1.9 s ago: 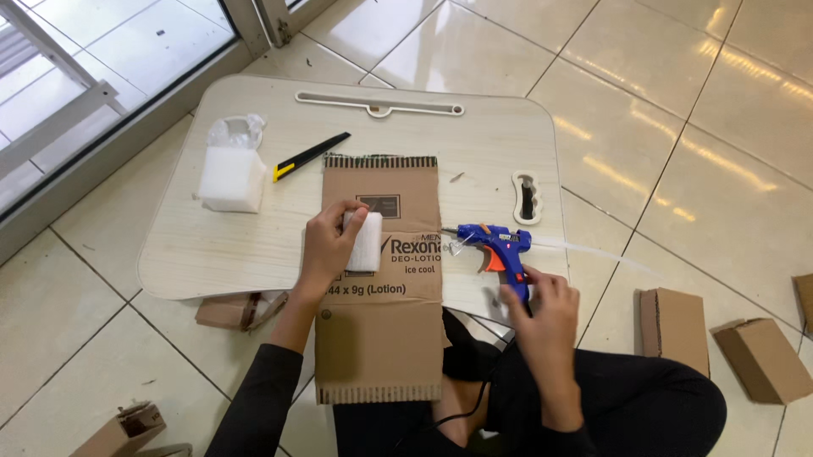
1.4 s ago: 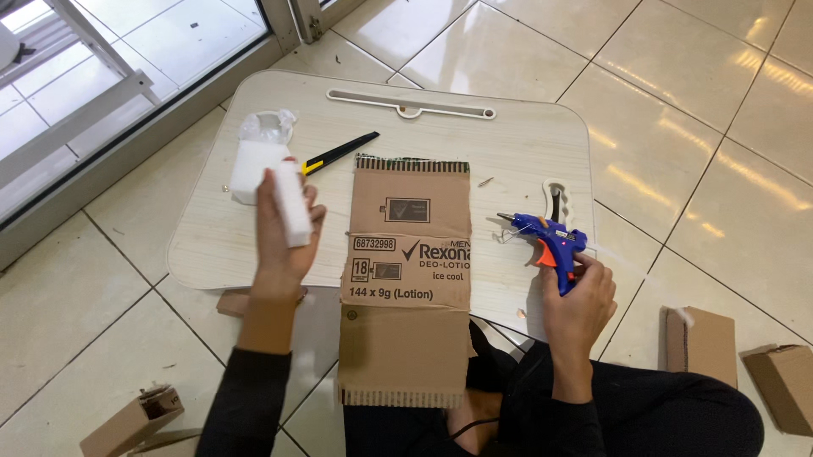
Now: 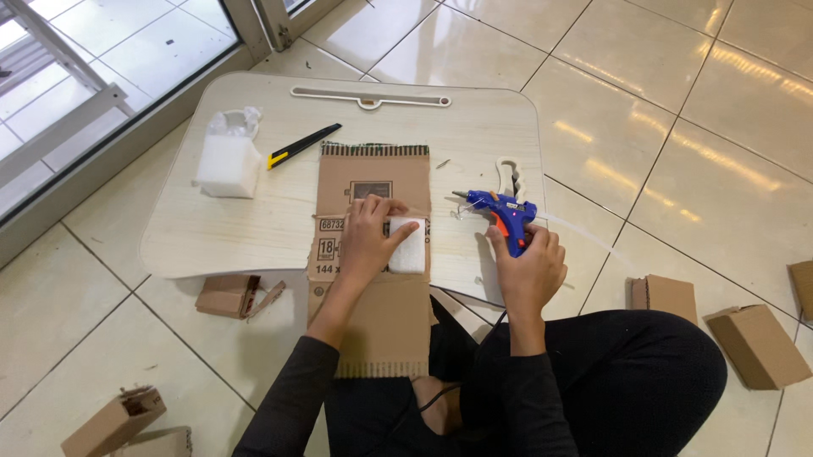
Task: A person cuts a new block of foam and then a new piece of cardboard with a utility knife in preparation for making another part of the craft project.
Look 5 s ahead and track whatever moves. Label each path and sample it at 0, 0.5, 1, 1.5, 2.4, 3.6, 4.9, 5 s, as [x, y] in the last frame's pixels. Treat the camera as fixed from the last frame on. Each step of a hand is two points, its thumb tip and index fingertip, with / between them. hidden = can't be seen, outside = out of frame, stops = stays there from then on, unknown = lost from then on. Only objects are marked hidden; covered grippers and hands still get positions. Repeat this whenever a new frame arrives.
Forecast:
brown Rexona-printed cardboard sheet: [370, 258] [370, 258] [370, 238] [370, 234] [370, 234] [348, 239] [355, 283] [350, 267]
small white foam block: [408, 245] [406, 237] [406, 236] [406, 236] [396, 208] [476, 126] stops
black and yellow utility knife: [302, 145] [302, 145] [302, 145] [302, 145] [342, 179] [493, 252] [504, 305] [504, 285]
left hand: [416, 227]/[403, 216] [406, 212]/[404, 204] [388, 295]/[383, 237] [323, 171]/[315, 144] [338, 186]/[340, 177] [411, 287]/[384, 229] [334, 363]/[356, 348] [334, 341]/[357, 338]
right hand: [489, 234]/[526, 236] [486, 229]/[527, 234] [486, 232]/[526, 235] [539, 249]/[554, 245] [387, 227]/[389, 208] [501, 259]/[468, 270] [514, 324]/[499, 330] [519, 306]/[502, 316]

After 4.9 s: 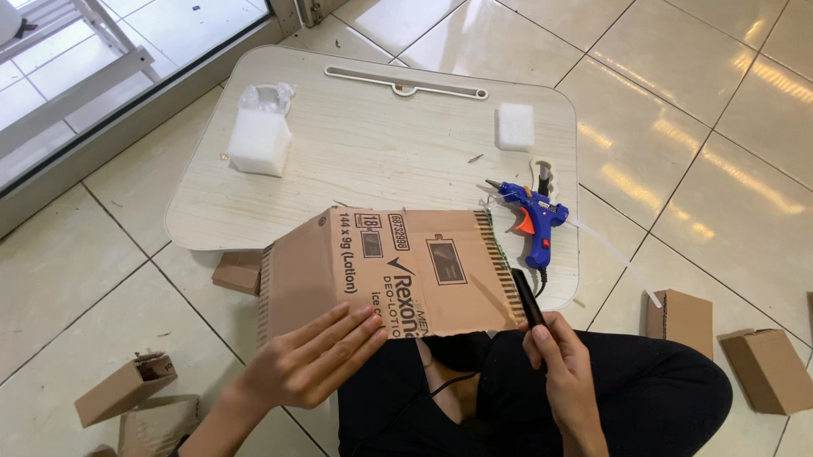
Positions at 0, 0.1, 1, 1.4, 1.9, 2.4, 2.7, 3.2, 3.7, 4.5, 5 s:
brown Rexona-printed cardboard sheet: [385, 273] [380, 256] [384, 224] [382, 212] [393, 216] [398, 213] [394, 212] [367, 216] [387, 220] [388, 215] [387, 212]
small white foam block: [514, 126] [514, 126] [411, 197] [374, 249] [367, 254] [365, 255] [371, 252] [384, 181] [406, 169] stops
black and yellow utility knife: [531, 308] [534, 289] [427, 154] [388, 236] [379, 247] [380, 250] [386, 242] [367, 156] [286, 201] [288, 195] [397, 162]
left hand: [361, 351]/[385, 339] [361, 329]/[385, 329] [350, 264]/[326, 262] [347, 266]/[333, 271] [348, 271]/[331, 258] [355, 271]/[339, 251] [333, 265]/[335, 260] [309, 248]/[307, 256] [312, 255]/[312, 265] [329, 297]/[341, 298] [287, 261]/[272, 253]
right hand: [540, 329]/[523, 333] [548, 312]/[528, 320] [435, 206]/[439, 185] [381, 269]/[394, 250] [379, 273]/[391, 258] [377, 274]/[391, 261] [378, 269]/[395, 255] [361, 200]/[387, 185] [300, 246]/[314, 220] [301, 242]/[314, 223] [410, 196]/[421, 188]

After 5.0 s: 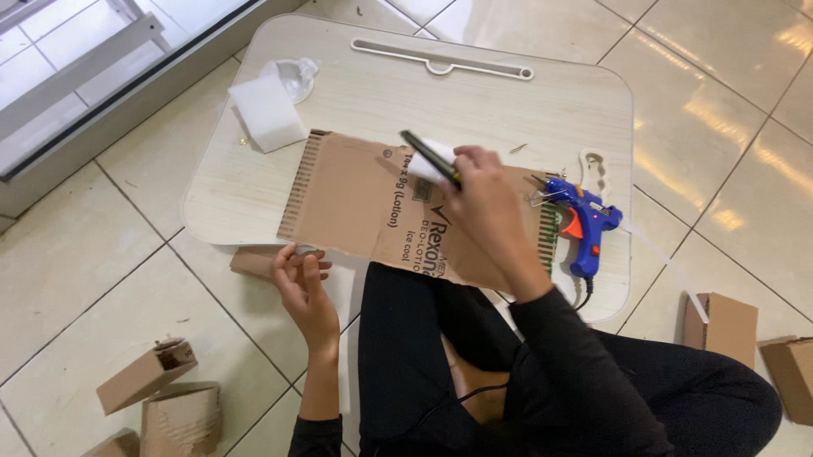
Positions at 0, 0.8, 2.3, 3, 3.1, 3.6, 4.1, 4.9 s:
small white foam block: [432, 163] [432, 162] [397, 253] [400, 247] [412, 236] [464, 115] [480, 112] [480, 112]
black and yellow utility knife: [433, 160] [455, 146] [416, 267] [428, 243] [446, 219] [479, 113] [427, 234] [450, 233]
left hand: [309, 264]/[291, 254] [380, 252]/[324, 224] [379, 278]/[370, 231] [365, 262]/[353, 237] [363, 261]/[340, 234] [369, 260]/[333, 232] [345, 245]/[315, 220] [331, 115]/[360, 89]
right hand: [441, 195]/[454, 185] [429, 183]/[454, 186] [414, 273]/[426, 274] [417, 266]/[430, 255] [425, 253]/[442, 242] [453, 144]/[483, 127] [445, 262]/[427, 254] [463, 249]/[439, 240]

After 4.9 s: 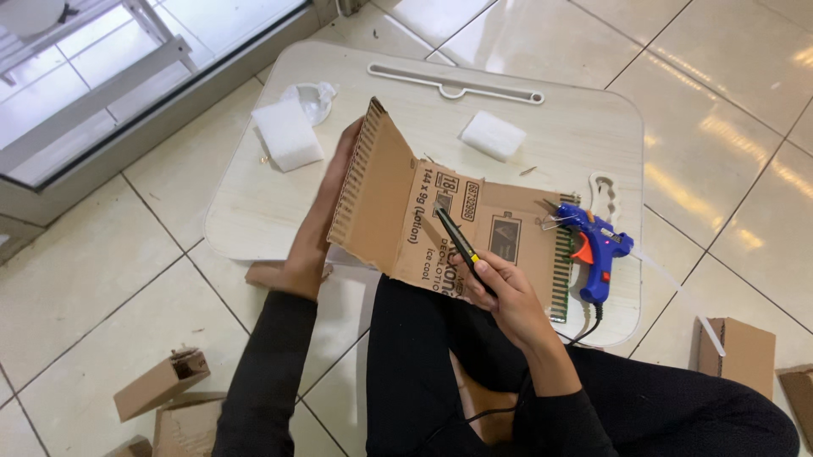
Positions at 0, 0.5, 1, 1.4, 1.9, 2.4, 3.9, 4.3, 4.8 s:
brown Rexona-printed cardboard sheet: [434, 226] [427, 237] [442, 238] [446, 227] [455, 212] [455, 192] [476, 180] stops
black and yellow utility knife: [464, 250] [500, 246] [562, 301] [485, 314] [488, 282] [454, 235] [439, 203] [440, 201] [447, 199]
left hand: [351, 135]/[380, 110] [364, 157]/[381, 158] [438, 174]/[397, 178] [443, 169]/[420, 142] [393, 167]/[383, 183] [381, 163]/[384, 175] [383, 160]/[398, 167] [386, 152]/[397, 167] [390, 151]/[401, 169]
right hand: [476, 266]/[453, 256] [511, 279]/[489, 257] [570, 347]/[558, 311] [510, 364]/[497, 324] [519, 331]/[504, 303] [508, 285]/[484, 249] [495, 243]/[465, 212] [502, 241]/[470, 205] [503, 243]/[476, 207]

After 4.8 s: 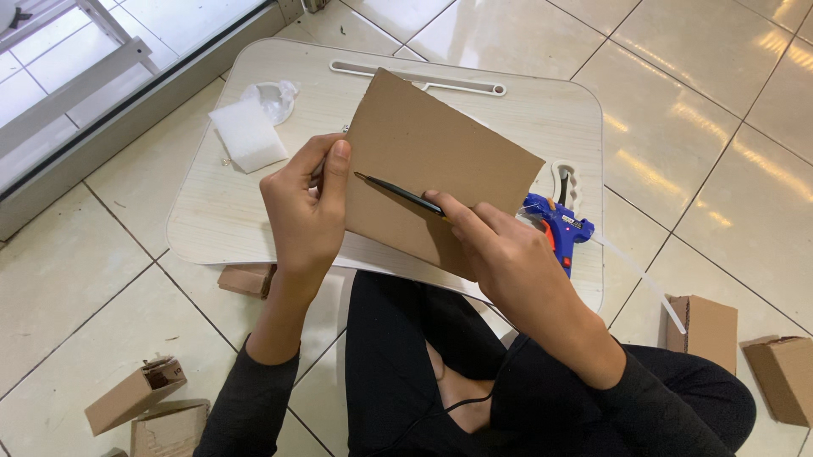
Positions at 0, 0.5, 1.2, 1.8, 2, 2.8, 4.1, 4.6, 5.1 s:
brown Rexona-printed cardboard sheet: [434, 171] [434, 183] [431, 193] [429, 195] [431, 198] [425, 199] [399, 196] [374, 222] [378, 234]
black and yellow utility knife: [404, 194] [407, 208] [448, 234] [476, 248] [477, 255] [498, 270] [542, 287] [481, 255] [461, 260]
left hand: [342, 148]/[356, 166] [356, 156]/[363, 174] [356, 162]/[363, 176] [358, 162]/[364, 176] [359, 163]/[364, 178] [359, 163]/[364, 178] [312, 168]/[320, 178] [280, 213]/[297, 221] [311, 215]/[311, 211]
right hand: [462, 235]/[433, 201] [486, 257]/[436, 209] [528, 273]/[477, 235] [542, 294]/[505, 254] [547, 296]/[508, 259] [548, 311]/[524, 274] [584, 337]/[563, 289] [481, 283]/[481, 242] [403, 227]/[408, 225]

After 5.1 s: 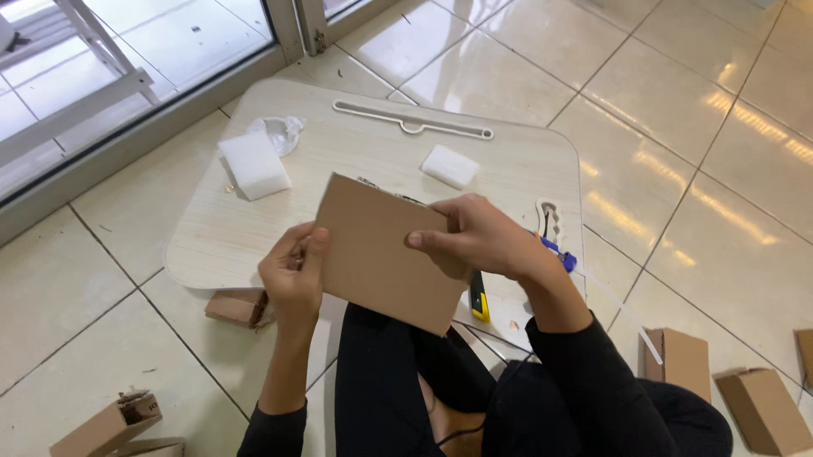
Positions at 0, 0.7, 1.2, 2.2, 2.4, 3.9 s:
brown Rexona-printed cardboard sheet: [390, 254] [387, 241] [383, 253] [365, 248] [363, 248] [387, 255]
left hand: [326, 235]/[325, 232] [328, 185]/[334, 220] [327, 183]/[330, 233] [293, 216]/[308, 247] [314, 243]/[306, 250] [358, 313]/[356, 284]
right hand: [416, 247]/[418, 246] [397, 233]/[400, 237] [400, 244]/[395, 249] [368, 240]/[384, 258] [380, 248]/[391, 253] [396, 245]/[390, 238]

